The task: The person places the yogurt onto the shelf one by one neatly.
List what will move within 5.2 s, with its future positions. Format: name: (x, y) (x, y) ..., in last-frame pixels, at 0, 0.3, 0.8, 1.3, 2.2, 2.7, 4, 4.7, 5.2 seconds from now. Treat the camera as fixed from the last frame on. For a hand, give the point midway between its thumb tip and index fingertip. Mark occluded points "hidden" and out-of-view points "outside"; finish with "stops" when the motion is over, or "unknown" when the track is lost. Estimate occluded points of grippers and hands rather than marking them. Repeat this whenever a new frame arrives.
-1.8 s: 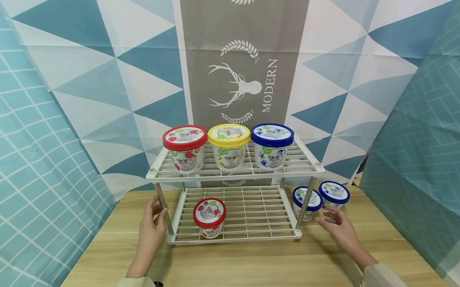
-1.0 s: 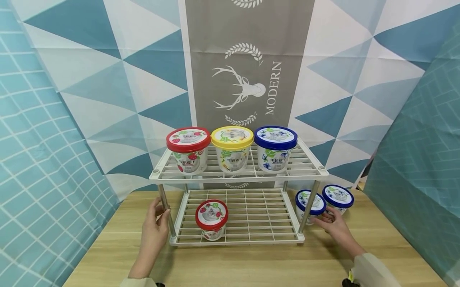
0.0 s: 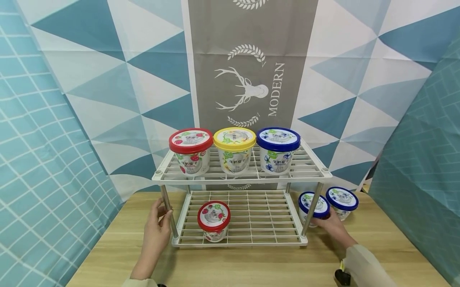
blue-lidded yogurt tub: (313, 209) (313, 209) (314, 211) (319, 212) (329, 222) (334, 229) (328, 239) (317, 243) (307, 240)
right hand: (316, 213) (314, 211) (315, 213) (319, 213) (328, 223) (331, 229) (329, 244) (318, 246) (306, 244)

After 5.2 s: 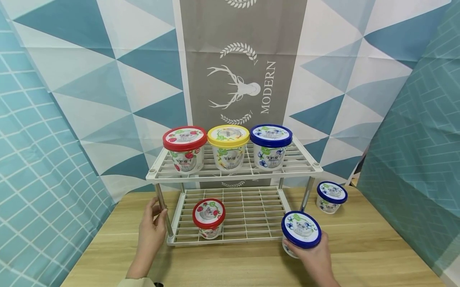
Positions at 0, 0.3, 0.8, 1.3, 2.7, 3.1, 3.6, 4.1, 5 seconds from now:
blue-lidded yogurt tub: (300, 234) (294, 232) (286, 230) (279, 229) (261, 221) (258, 220) (254, 219) (249, 218) (245, 217)
right hand: (299, 237) (292, 235) (283, 233) (277, 231) (259, 224) (255, 223) (250, 222) (245, 220) (242, 218)

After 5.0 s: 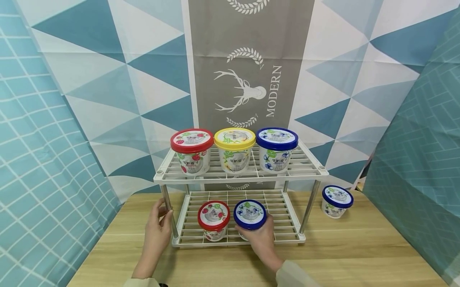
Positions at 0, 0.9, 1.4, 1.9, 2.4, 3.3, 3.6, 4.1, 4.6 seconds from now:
right hand: (247, 220) (243, 221) (243, 221) (243, 226) (243, 226) (251, 227) (265, 224) (286, 223) (323, 222)

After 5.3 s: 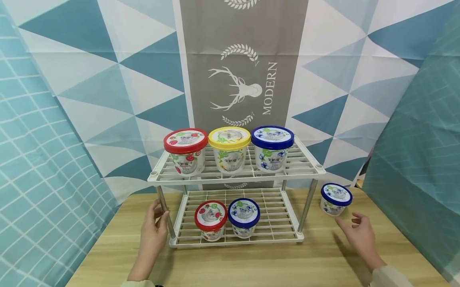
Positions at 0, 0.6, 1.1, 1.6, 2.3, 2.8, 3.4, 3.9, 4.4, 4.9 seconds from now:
blue-lidded yogurt tub: (335, 199) (335, 199) (335, 200) (336, 200) (336, 201) (344, 205) (344, 210) (340, 212) (339, 214) (337, 219)
right hand: (346, 217) (348, 207) (344, 204) (337, 201) (339, 202) (346, 205) (348, 213) (344, 215) (344, 218) (341, 222)

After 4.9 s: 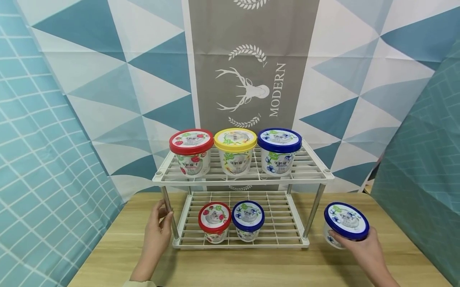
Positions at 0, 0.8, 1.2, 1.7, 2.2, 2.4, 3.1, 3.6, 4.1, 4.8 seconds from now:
blue-lidded yogurt tub: (345, 226) (339, 233) (333, 235) (326, 237) (318, 238) (314, 236) (299, 232) (292, 228) (289, 226) (283, 223)
right hand: (348, 228) (341, 236) (335, 238) (329, 240) (319, 240) (315, 240) (300, 236) (292, 232) (289, 231) (282, 227)

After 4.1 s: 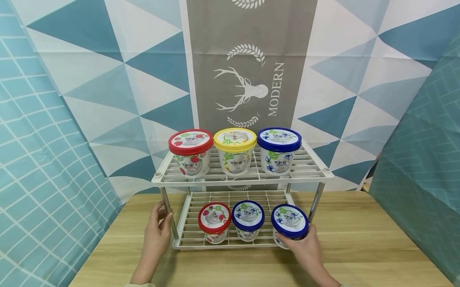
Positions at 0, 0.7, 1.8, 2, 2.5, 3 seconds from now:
blue-lidded yogurt tub: (289, 226) (283, 222) stops
right hand: (289, 230) (282, 226) (280, 224) (279, 224) (278, 225) (279, 230)

